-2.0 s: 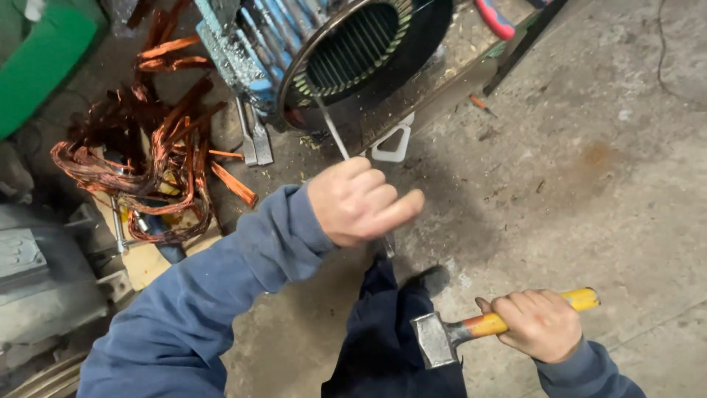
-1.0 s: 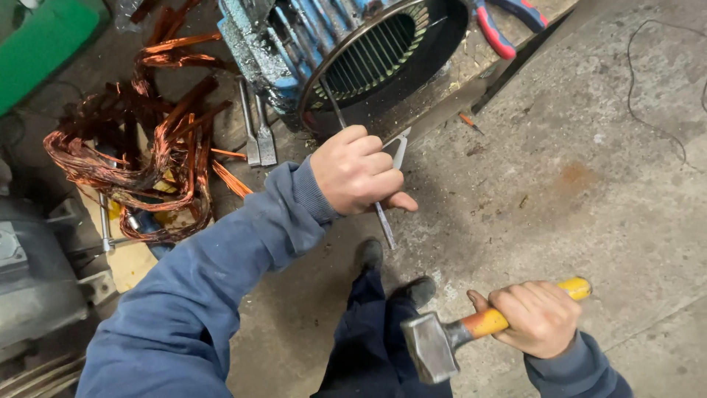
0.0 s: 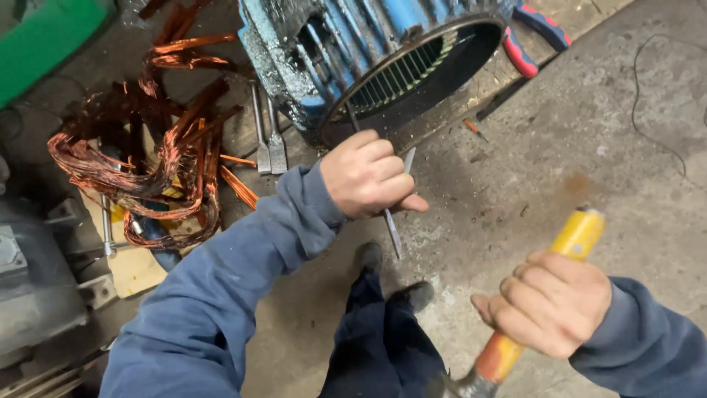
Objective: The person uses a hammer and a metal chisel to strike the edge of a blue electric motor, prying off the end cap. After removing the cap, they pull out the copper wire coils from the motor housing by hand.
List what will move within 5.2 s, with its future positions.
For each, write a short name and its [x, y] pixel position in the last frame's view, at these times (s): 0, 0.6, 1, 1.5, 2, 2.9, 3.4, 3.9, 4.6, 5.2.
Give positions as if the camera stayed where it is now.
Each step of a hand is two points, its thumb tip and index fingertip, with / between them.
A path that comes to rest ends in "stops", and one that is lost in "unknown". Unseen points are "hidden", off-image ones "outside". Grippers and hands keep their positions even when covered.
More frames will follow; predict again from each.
yellow-handled club hammer: [504, 348] [477, 276] [493, 285] [502, 306] [473, 218] [414, 360] [450, 356] [397, 340] [408, 329] [456, 346]
long thin metal chisel: [373, 179] [369, 177] [372, 167] [370, 169] [369, 169] [377, 203] [388, 207] [403, 238] [434, 240] [492, 185]
left hand: [426, 206]/[385, 189] [416, 194]/[381, 178] [419, 182]/[386, 172] [412, 179]/[404, 166] [392, 179]/[414, 159] [402, 255]/[424, 241] [396, 249]/[405, 244] [422, 297]/[412, 274] [453, 276]/[431, 252] [524, 200]/[498, 195]
right hand: [474, 265]/[508, 275] [473, 249]/[508, 251] [485, 239]/[527, 253] [475, 243]/[492, 232] [475, 212]/[497, 216] [405, 377]/[413, 374] [443, 347]/[442, 355] [390, 339]/[388, 344] [387, 336]/[386, 342] [436, 329]/[453, 328]

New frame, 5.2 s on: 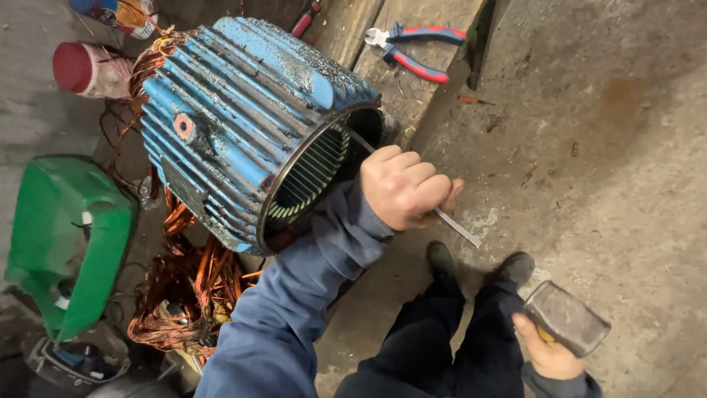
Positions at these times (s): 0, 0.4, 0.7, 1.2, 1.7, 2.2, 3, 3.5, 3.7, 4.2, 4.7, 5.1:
yellow-handled club hammer: [555, 326] [586, 340] [666, 364] [510, 288] [642, 333] [582, 319] [467, 246] [450, 236] [622, 304] [610, 297] [559, 296] [497, 269]
long thin metal chisel: [411, 188] [409, 182] [409, 179] [407, 179] [404, 176] [381, 159] [398, 153] [397, 151] [393, 150] [377, 146] [363, 139] [354, 132]
left hand: [457, 178]/[420, 195] [456, 176]/[418, 194] [455, 176]/[420, 191] [455, 188]/[432, 184] [454, 179]/[427, 181] [436, 166]/[419, 166] [426, 160]/[426, 157] [433, 147]/[416, 154] [429, 139]/[414, 146] [422, 136]/[405, 145] [409, 126]/[393, 135] [394, 131]/[389, 136]
right hand: [521, 317]/[540, 306] [541, 321]/[562, 310] [625, 340]/[616, 338] [462, 275]/[462, 278] [647, 331]/[655, 330] [533, 301]/[528, 299] [442, 251]/[466, 236] [432, 244]/[437, 247] [573, 290]/[575, 294] [565, 276]/[541, 282] [499, 261]/[484, 268] [463, 254]/[464, 266]

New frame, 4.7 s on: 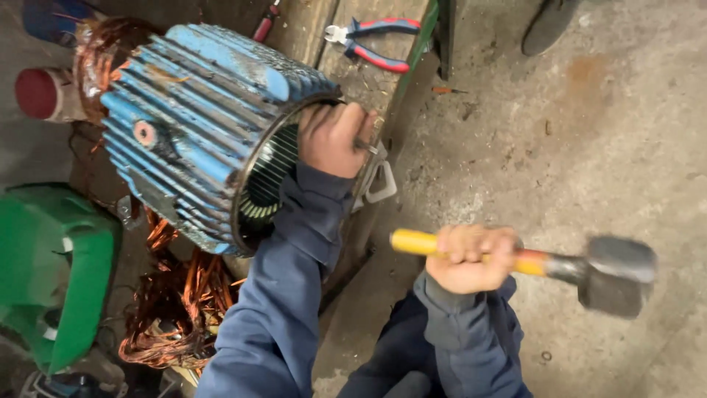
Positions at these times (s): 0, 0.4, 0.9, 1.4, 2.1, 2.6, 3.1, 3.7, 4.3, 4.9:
yellow-handled club hammer: [532, 263] [479, 247] [505, 316] [484, 306] [514, 321] [550, 295] [651, 317] [534, 241] [606, 271] [510, 219]
long thin metal chisel: [331, 130] [323, 125] [331, 121] [333, 137] [406, 152] [395, 170] [401, 162] [381, 145] [377, 129] [353, 118]
left hand: [373, 114]/[359, 124] [361, 121]/[356, 126] [371, 117]/[367, 117] [381, 161]/[376, 160] [456, 181]/[438, 180] [433, 163]/[407, 174] [442, 154]/[409, 164] [423, 132]/[388, 146] [413, 104]/[382, 125] [396, 96]/[370, 114]
right hand: [474, 236]/[461, 244] [445, 236]/[448, 248] [492, 303]/[498, 318] [477, 297]/[475, 302] [502, 313]/[511, 326] [535, 293]/[536, 298] [619, 314]/[610, 314] [488, 239]/[486, 241] [524, 239]/[513, 241] [475, 207]/[466, 212]

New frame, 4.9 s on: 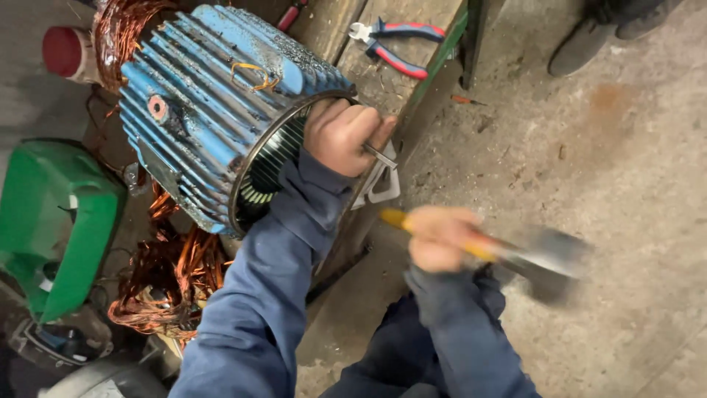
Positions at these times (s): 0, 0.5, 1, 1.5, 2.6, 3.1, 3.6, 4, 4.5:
yellow-handled club hammer: [488, 248] [564, 296] [543, 335] [537, 321] [576, 308] [484, 252] [445, 215] [441, 205] [445, 220]
long thin metal chisel: [348, 135] [340, 127] [341, 155] [330, 189] [354, 182] [341, 176] [332, 176] [323, 168] [329, 174]
left hand: [392, 119]/[365, 133] [381, 126]/[352, 133] [387, 157]/[365, 160] [412, 236]/[382, 226] [401, 179]/[356, 181] [393, 167]/[350, 177] [380, 162]/[344, 169] [365, 153]/[336, 160] [349, 141]/[325, 150]
right hand: [457, 231]/[449, 235] [541, 290]/[546, 296] [526, 334]/[530, 345] [521, 318]/[525, 328] [555, 322]/[565, 322] [431, 232]/[437, 228] [422, 223]/[435, 205] [426, 208]/[431, 208] [412, 216]/[419, 214]

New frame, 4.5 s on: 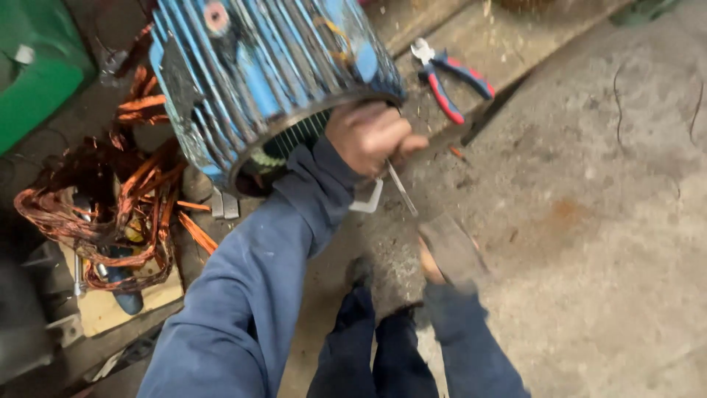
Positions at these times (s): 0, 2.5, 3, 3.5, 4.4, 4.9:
yellow-handled club hammer: [447, 252] hidden hidden hidden [464, 24] hidden
long thin metal chisel: [384, 157] [414, 133] [281, 136] [157, 138] [135, 167] [135, 167]
left hand: [425, 138]/[394, 133] [351, 157]/[381, 171] [168, 336]/[193, 333] outside outside outside

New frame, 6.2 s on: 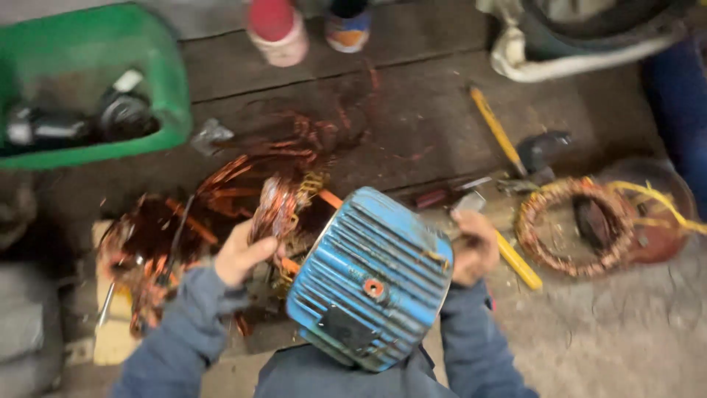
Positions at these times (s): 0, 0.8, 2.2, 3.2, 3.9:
blue finned electric motor housing: [370, 279] [308, 241] [335, 271] stops
copper winding bundle with yellow ties: [278, 212] [222, 347] [353, 388] [356, 396] outside
left hand: [274, 241]/[286, 225] [142, 379]/[164, 356] outside outside outside
right hand: [463, 253]/[462, 225] [413, 248]/[419, 222] outside/[370, 377] outside outside

